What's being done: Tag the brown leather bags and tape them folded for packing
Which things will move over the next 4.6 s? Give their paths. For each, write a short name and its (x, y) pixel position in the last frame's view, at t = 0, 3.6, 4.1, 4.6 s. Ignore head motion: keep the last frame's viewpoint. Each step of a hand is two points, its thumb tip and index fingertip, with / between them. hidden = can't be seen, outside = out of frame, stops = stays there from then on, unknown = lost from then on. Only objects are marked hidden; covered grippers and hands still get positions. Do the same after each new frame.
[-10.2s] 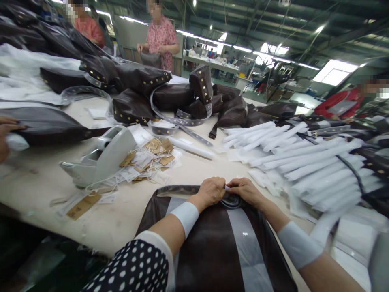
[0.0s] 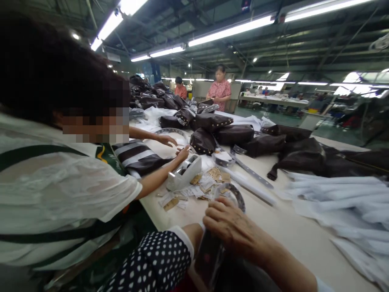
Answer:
brown leather bag with studded strap: (222, 264) outside stops
brown hang tag with string: hidden (234, 162) (331, 237) outside

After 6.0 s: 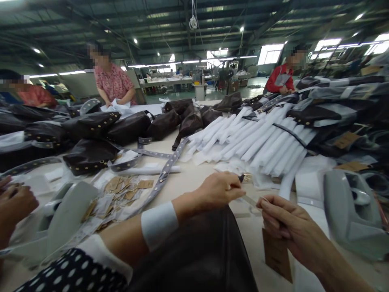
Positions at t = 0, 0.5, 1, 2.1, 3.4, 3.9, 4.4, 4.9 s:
brown leather bag with studded strap: (198, 255) (198, 255) (199, 248) (199, 245) (206, 246) stops
brown hang tag with string: (277, 254) (270, 247) (259, 238) (242, 223) (241, 196) (238, 198) (233, 199) (232, 197)
right hand: (260, 201)/(260, 211) (246, 203)/(248, 213) (233, 203)/(233, 206) (245, 222)/(233, 215) (246, 193)/(244, 190) (233, 191)/(232, 186) (230, 189)/(230, 185) (231, 196)/(229, 177)

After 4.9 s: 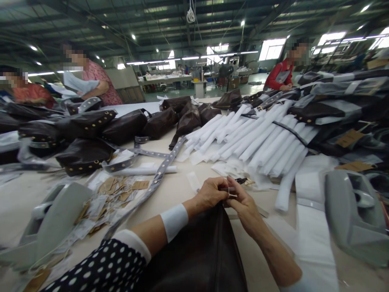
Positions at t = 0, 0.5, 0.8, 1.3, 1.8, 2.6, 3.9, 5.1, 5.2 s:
brown leather bag with studded strap: (194, 253) (194, 253) (194, 253) (194, 253) (182, 257) (180, 257) (183, 242) (162, 290) (162, 290)
brown hang tag with string: (228, 200) (226, 199) (225, 196) (222, 192) (197, 186) (194, 198) (199, 197) stops
small white tissue sheet: hidden hidden hidden hidden hidden hidden (258, 180) (232, 224) (230, 230)
left hand: (227, 196)/(227, 192) (224, 196)/(232, 185) (223, 194)/(228, 183) (222, 191)/(226, 184) (193, 185)/(192, 177) (186, 198)/(185, 197) (208, 231)/(213, 217) (227, 225)/(224, 223) (228, 234)/(225, 230)
right hand: (227, 198)/(225, 178) (227, 192)/(228, 192) (224, 188)/(225, 195) (229, 193)/(221, 189) (226, 193)/(222, 195) (248, 203)/(248, 202) (264, 180)/(263, 186) unknown

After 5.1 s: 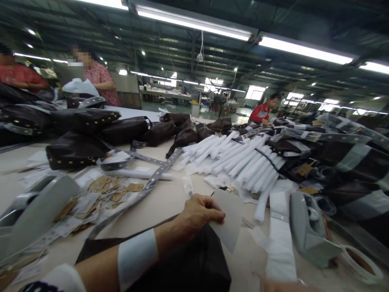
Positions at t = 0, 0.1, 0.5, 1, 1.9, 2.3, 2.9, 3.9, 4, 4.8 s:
brown leather bag with studded strap: (173, 261) (173, 261) (173, 261) (173, 261) (200, 239) (218, 224) (223, 235) (215, 244) (213, 246) (200, 248)
small white tissue sheet: (227, 217) (227, 220) (228, 229) (231, 218) (273, 226) (279, 214) (278, 207) (270, 203) (268, 201) (239, 186)
left hand: (224, 218)/(221, 217) (225, 223)/(222, 221) (225, 240)/(222, 228) (216, 227)/(218, 219) (234, 192)/(231, 191) (262, 198)/(253, 195) (278, 197)/(266, 201) (274, 203)/(267, 206) (271, 203)/(267, 202) (236, 187)/(238, 191)

